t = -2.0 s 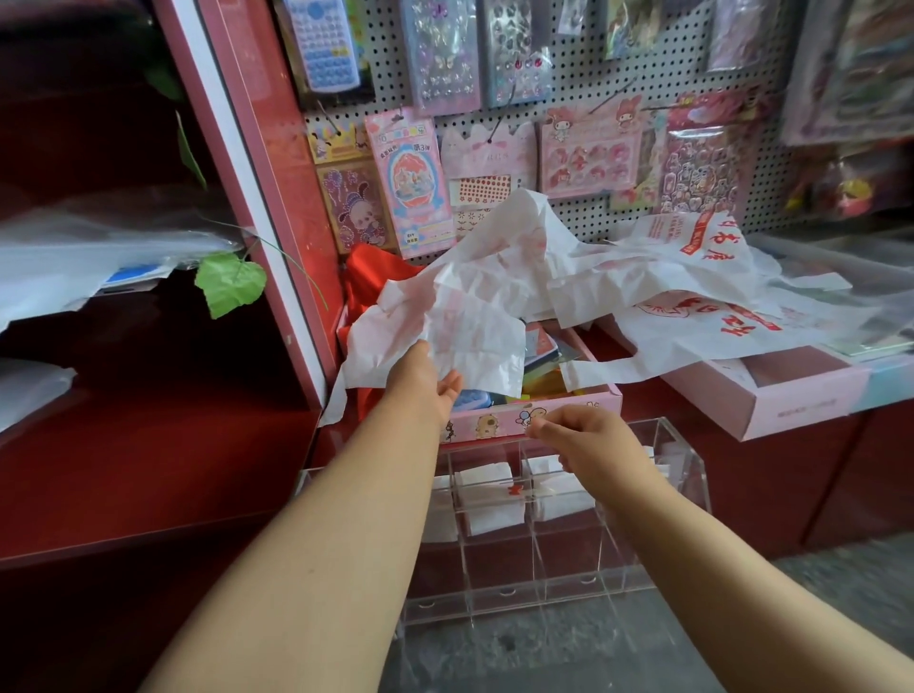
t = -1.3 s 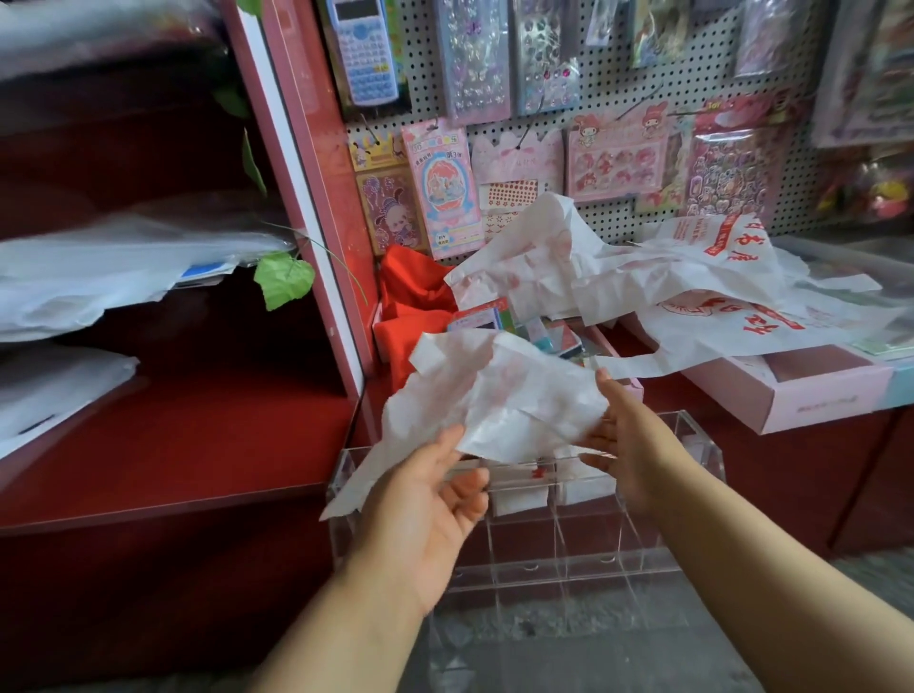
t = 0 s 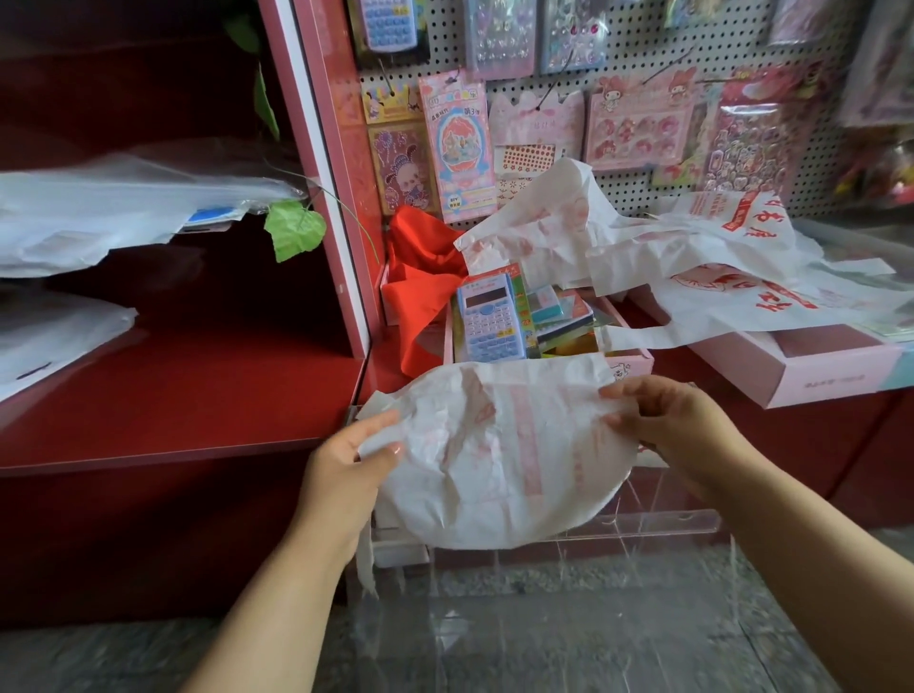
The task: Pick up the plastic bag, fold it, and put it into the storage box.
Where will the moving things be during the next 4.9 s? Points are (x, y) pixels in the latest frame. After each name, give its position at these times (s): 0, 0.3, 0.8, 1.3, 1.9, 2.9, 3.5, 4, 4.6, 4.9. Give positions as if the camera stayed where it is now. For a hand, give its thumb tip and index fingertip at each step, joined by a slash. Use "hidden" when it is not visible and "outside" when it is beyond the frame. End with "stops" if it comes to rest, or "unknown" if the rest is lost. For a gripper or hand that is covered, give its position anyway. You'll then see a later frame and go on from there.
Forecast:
white plastic bag with faint red print: (500, 450) (483, 436) (467, 457) (474, 470) (468, 462) (472, 445) (466, 444) (466, 448) (471, 501) (456, 501)
left hand: (400, 447)/(403, 410) (362, 440)/(361, 407) (316, 442)/(313, 433) (305, 432)/(306, 441) (326, 450)/(342, 437) (364, 501)/(373, 462) (356, 476)/(349, 435) (354, 490)/(342, 499) (449, 483)/(457, 508) (446, 437)/(437, 473)
right hand: (604, 421)/(600, 392) (597, 409)/(593, 369) (603, 390)/(602, 382) (625, 369)/(615, 376) (587, 428)/(586, 411) (590, 427)/(580, 396) (584, 425)/(576, 395) (582, 370)/(584, 375) (439, 314)/(455, 329) (468, 322)/(495, 311)

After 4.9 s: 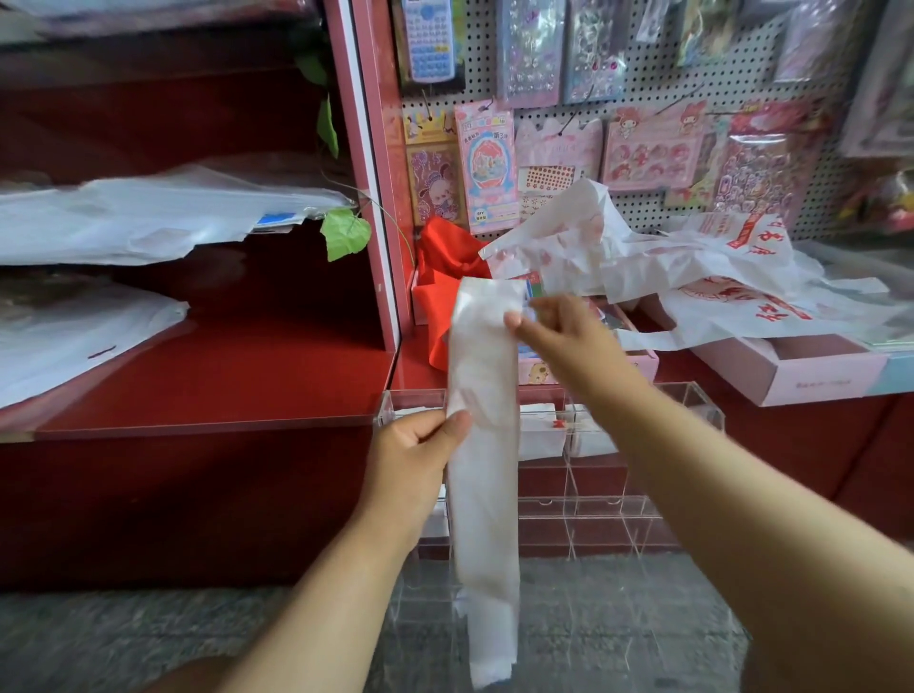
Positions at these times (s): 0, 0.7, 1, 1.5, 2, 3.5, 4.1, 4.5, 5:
white plastic bag with faint red print: (484, 457) (499, 481) (510, 468) (513, 468) (509, 472) (443, 403) (468, 422) (479, 434) (468, 450)
left hand: (479, 400)/(468, 437) (493, 420)/(489, 433) (490, 415)/(498, 415) (493, 423)/(498, 406) (478, 422)/(486, 398) (452, 418)/(452, 412) (472, 441)/(475, 436) (482, 450)/(484, 445) (468, 445)/(465, 437)
right hand: (500, 310)/(520, 305) (508, 410)/(509, 433) (518, 394)/(507, 416) (511, 401)/(504, 414) (513, 402)/(520, 425) (479, 488)/(498, 479) (512, 449)/(487, 470) (494, 460)/(490, 438) (485, 477)/(498, 410)

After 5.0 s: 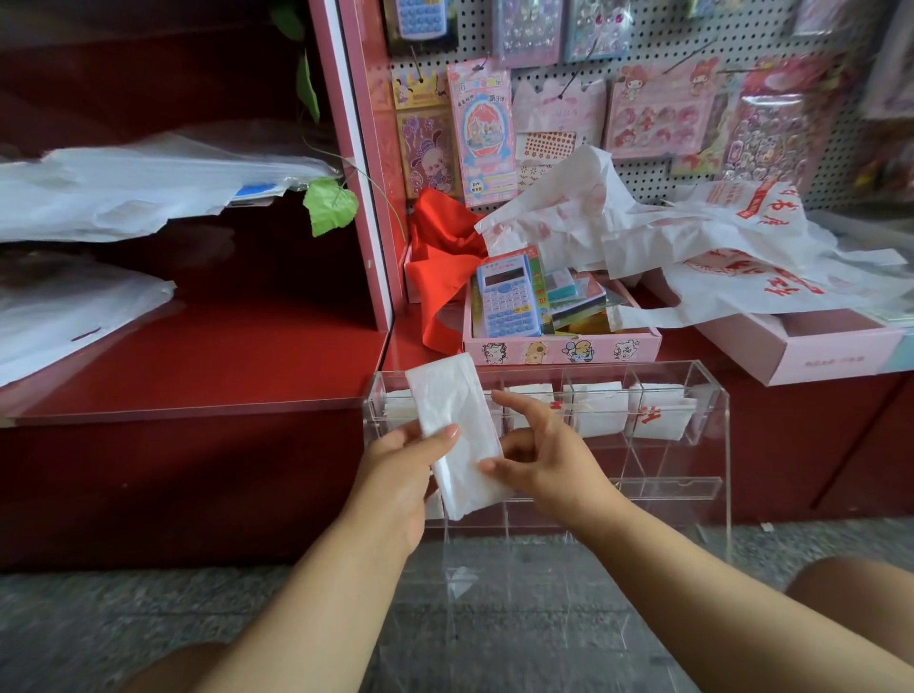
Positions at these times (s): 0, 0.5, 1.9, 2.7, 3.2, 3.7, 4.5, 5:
white plastic bag with faint red print: (460, 434) (490, 426) (504, 418) (461, 438) (410, 444) (409, 468) (406, 482) (432, 474)
left hand: (460, 429)/(457, 421) (484, 435)/(477, 414) (501, 445)/(489, 445) (437, 418)/(438, 419) (395, 437)/(398, 424) (391, 474)/(394, 466) (384, 461)/(386, 466) (430, 432)/(423, 464)
right hand: (478, 462)/(492, 392) (494, 435)/(503, 447) (508, 417)/(531, 423) (468, 411)/(479, 413) (426, 432)/(433, 432) (424, 457)/(430, 458) (433, 465)/(434, 480) (468, 436)/(463, 451)

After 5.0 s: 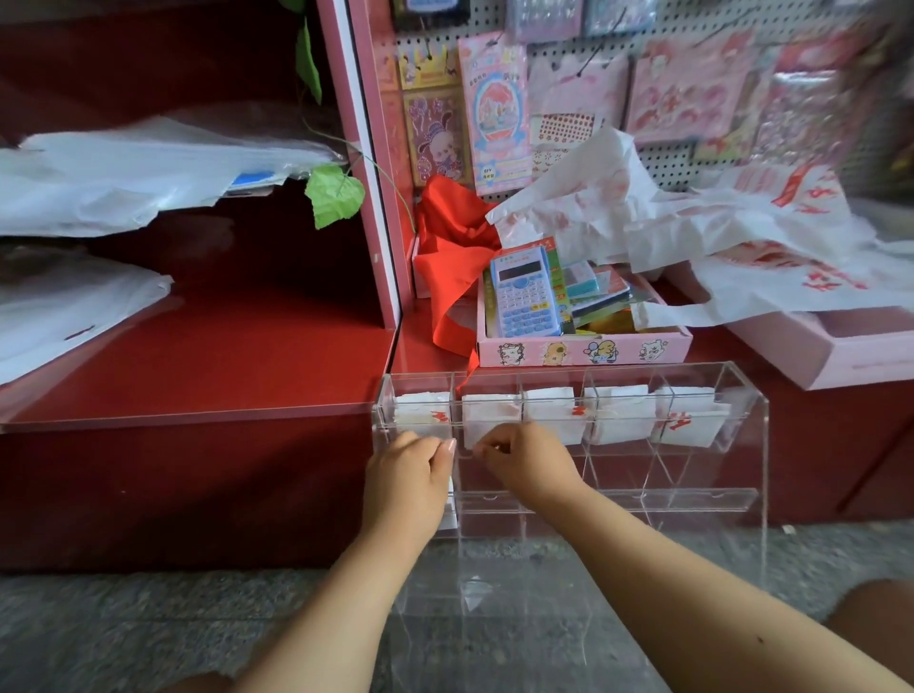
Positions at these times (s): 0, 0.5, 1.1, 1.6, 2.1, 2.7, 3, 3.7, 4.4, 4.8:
white plastic bag with faint red print: (718, 227) (718, 227) (718, 227) (703, 227) (680, 265) (626, 325) (566, 363) (525, 374) (518, 396) (504, 405)
white plastic bag with bold red logo: (793, 276) (793, 276) (793, 276) (793, 276) (855, 268) (839, 269) (803, 289) (700, 261) (753, 273) (753, 273)
left hand: (444, 442)/(437, 476) (532, 378)/(521, 414) (592, 330)/(588, 337) (592, 339)/(589, 341) (559, 304)/(558, 302) (518, 326)/(532, 323) (469, 339)/(478, 334) (420, 351)/(432, 345) (428, 371)/(427, 369) (413, 410)/(420, 391)
right hand: (484, 445)/(479, 461) (599, 370)/(601, 393) (709, 250)/(711, 254) (717, 231)/(714, 228) (711, 269)/(692, 262) (697, 336)/(674, 332) (715, 330)/(700, 342) (809, 198)/(733, 257) (639, 305)/(649, 326) (580, 344)/(608, 327)

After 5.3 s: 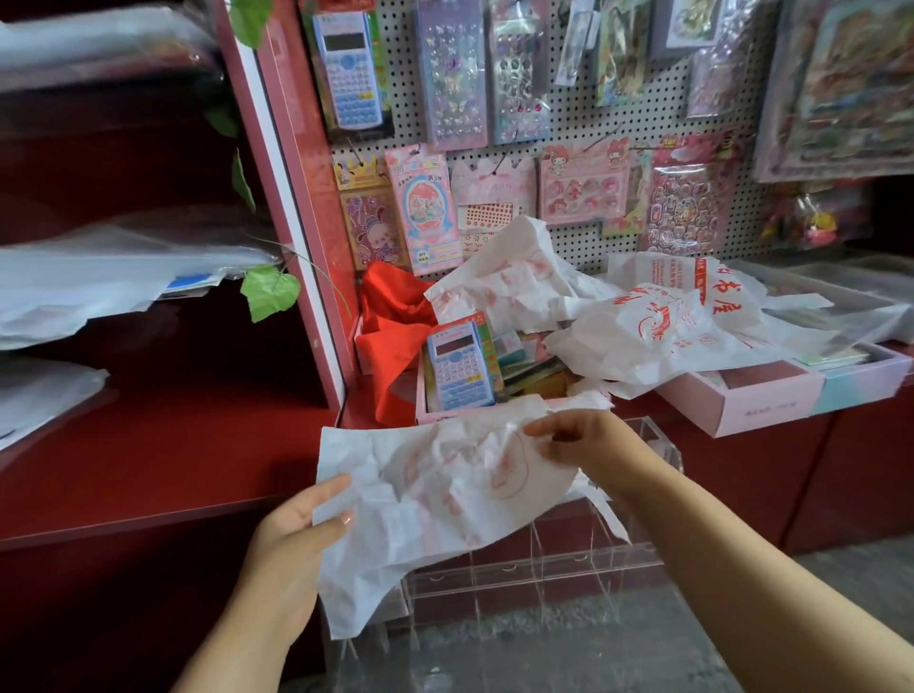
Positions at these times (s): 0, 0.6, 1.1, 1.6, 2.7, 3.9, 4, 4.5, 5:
white plastic bag with faint red print: (443, 490) (442, 484) (437, 497) (436, 483) (436, 497) (433, 497) (431, 491) (426, 493) (456, 512)
left hand: (353, 521)/(357, 479) (317, 494)/(312, 449) (302, 485)/(286, 445) (303, 482)/(298, 453) (287, 471)/(279, 465) (308, 517)/(306, 484) (305, 512)/(303, 481) (295, 460)/(301, 453) (404, 386)/(408, 385)
right hand: (538, 448)/(526, 433) (554, 432)/(541, 386) (529, 447)/(522, 412) (548, 417)/(533, 406) (538, 428)/(548, 407) (529, 476)/(518, 441) (528, 473)/(519, 435) (536, 491)/(545, 490) (476, 535)/(474, 523)

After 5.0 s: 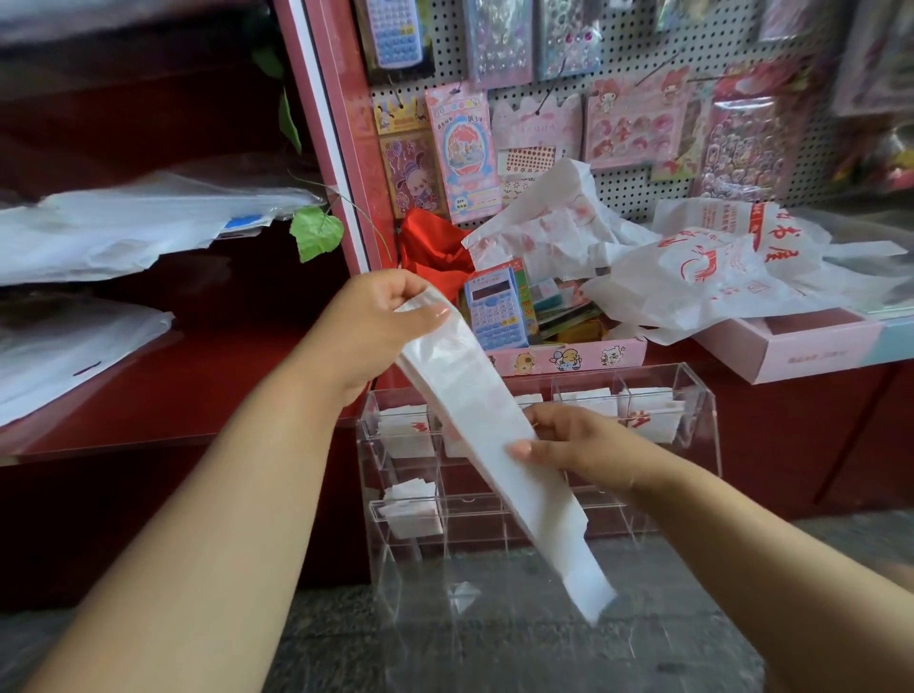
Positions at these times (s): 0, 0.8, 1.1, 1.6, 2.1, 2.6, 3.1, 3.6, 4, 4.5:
white plastic bag with faint red print: (488, 429) (514, 404) (522, 459) (549, 452) (529, 440) (524, 427) (461, 385) (476, 383) (492, 412) (496, 416)
left hand: (442, 312)/(446, 310) (502, 393)/(510, 410) (499, 387)/(500, 395) (515, 372)/(526, 364) (511, 387)/(521, 360) (501, 382)/(491, 353) (473, 402)/(465, 427) (480, 413)/(483, 432) (492, 443)/(498, 440) (489, 438)/(471, 442)
right hand: (506, 451)/(504, 444) (527, 388)/(512, 393) (532, 373)/(524, 388) (564, 356)/(558, 378) (548, 370)/(562, 387) (517, 427)/(507, 418) (528, 389)/(522, 422) (533, 392)/(476, 458) (506, 436)/(488, 442) (500, 454)/(498, 386)

